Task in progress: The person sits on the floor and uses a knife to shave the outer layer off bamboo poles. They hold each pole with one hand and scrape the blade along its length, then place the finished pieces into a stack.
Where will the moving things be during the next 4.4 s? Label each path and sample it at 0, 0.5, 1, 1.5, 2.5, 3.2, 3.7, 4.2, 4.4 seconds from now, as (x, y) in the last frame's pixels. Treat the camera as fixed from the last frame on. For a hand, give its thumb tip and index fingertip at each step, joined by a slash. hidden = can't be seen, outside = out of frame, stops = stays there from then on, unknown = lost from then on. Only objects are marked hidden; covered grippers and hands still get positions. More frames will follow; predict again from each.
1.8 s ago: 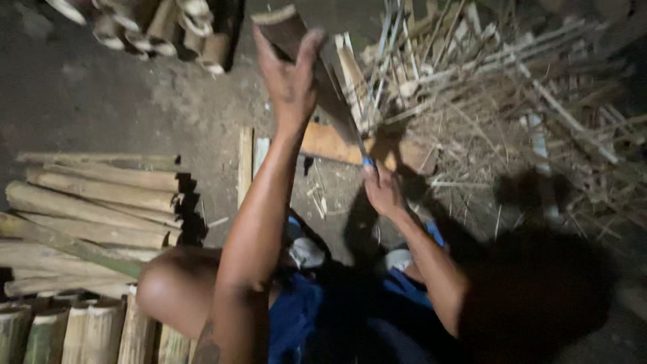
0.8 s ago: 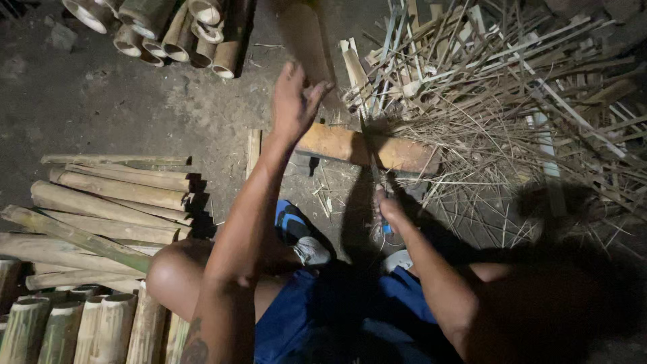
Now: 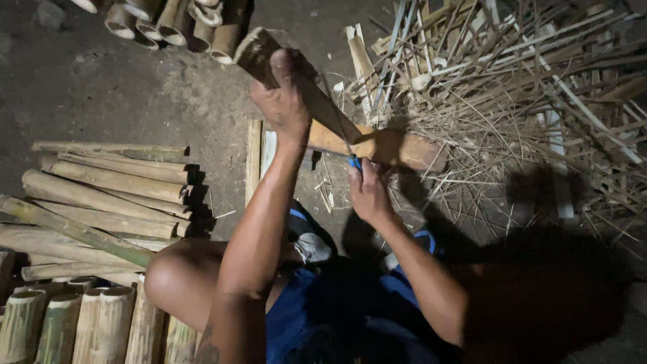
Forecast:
knife with blue handle: (344, 136) (351, 135) (352, 145) (367, 163) (375, 162) (319, 150) (223, 203) (215, 211) (222, 210)
wide split bamboo slat: (306, 93) (296, 90) (293, 93) (305, 90) (295, 76) (208, 104) (119, 210) (71, 242) (89, 242)
left hand: (279, 58)/(298, 62) (280, 50)/(285, 60) (255, 45)/(260, 50) (284, 63)/(268, 31) (298, 75)/(284, 62) (263, 148)/(243, 144) (190, 212)/(175, 227) (148, 235)/(123, 245) (192, 217)/(183, 216)
right hand: (357, 172)/(359, 169) (368, 180)/(371, 175) (364, 177)/(368, 174) (373, 177)/(375, 186) (372, 177)/(374, 184) (337, 177)/(339, 191) (253, 220)/(267, 225) (243, 226)/(257, 228) (248, 228)/(262, 225)

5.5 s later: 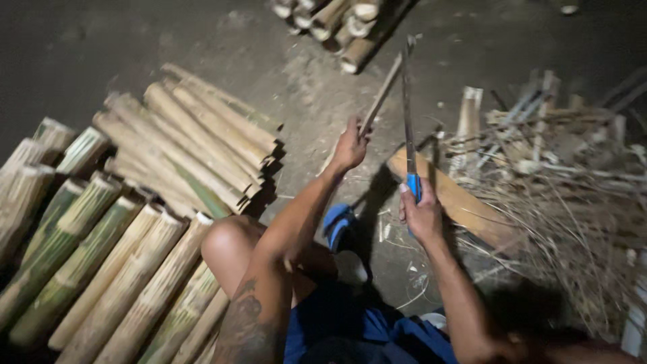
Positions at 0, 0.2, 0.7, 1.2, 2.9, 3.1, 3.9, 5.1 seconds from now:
knife with blue handle: (409, 136) (476, 140) (642, 203) outside outside (596, 186) (497, 215) (454, 189)
pale split bamboo slat: (372, 109) (428, 91) (571, 186) (590, 208) (608, 205) (587, 184) (618, 167) (530, 129)
left hand: (366, 136)/(360, 121) (430, 118)/(419, 92) (562, 198)/(582, 145) (570, 228)/(606, 178) (631, 87)/(632, 50) (593, 100)/(584, 74) outside (543, 104)/(550, 74)
right hand: (402, 187)/(405, 187) (454, 203)/(463, 188) (593, 266)/(616, 234) (601, 277)/(617, 244) outside (577, 252)/(593, 237) (496, 219)/(500, 224) (451, 217)/(458, 214)

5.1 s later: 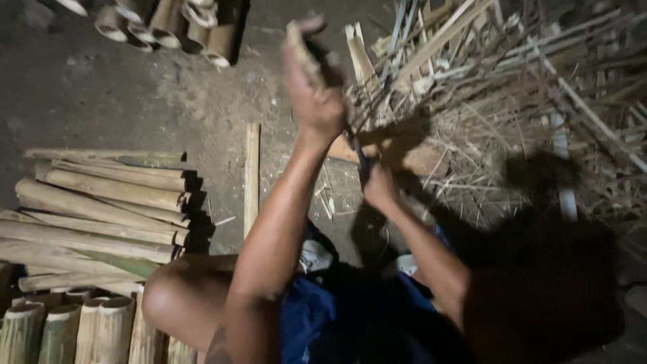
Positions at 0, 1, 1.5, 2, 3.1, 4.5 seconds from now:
knife with blue handle: (356, 147) (361, 149) (363, 152) (396, 154) (345, 139) (343, 126)
pale split bamboo slat: (321, 83) (329, 76) (318, 75) (292, 86) (303, 107) (313, 93)
left hand: (324, 51)/(314, 16) (338, 51)/(328, 19) (322, 47)/(312, 20) (264, 47)/(252, 27) (273, 77)/(271, 62) (309, 64)/(263, 37)
right hand: (365, 174)/(371, 167) (371, 174)/(378, 161) (377, 192)/(384, 179) (400, 190)/(410, 174) (367, 185)/(367, 184) (362, 177)/(357, 180)

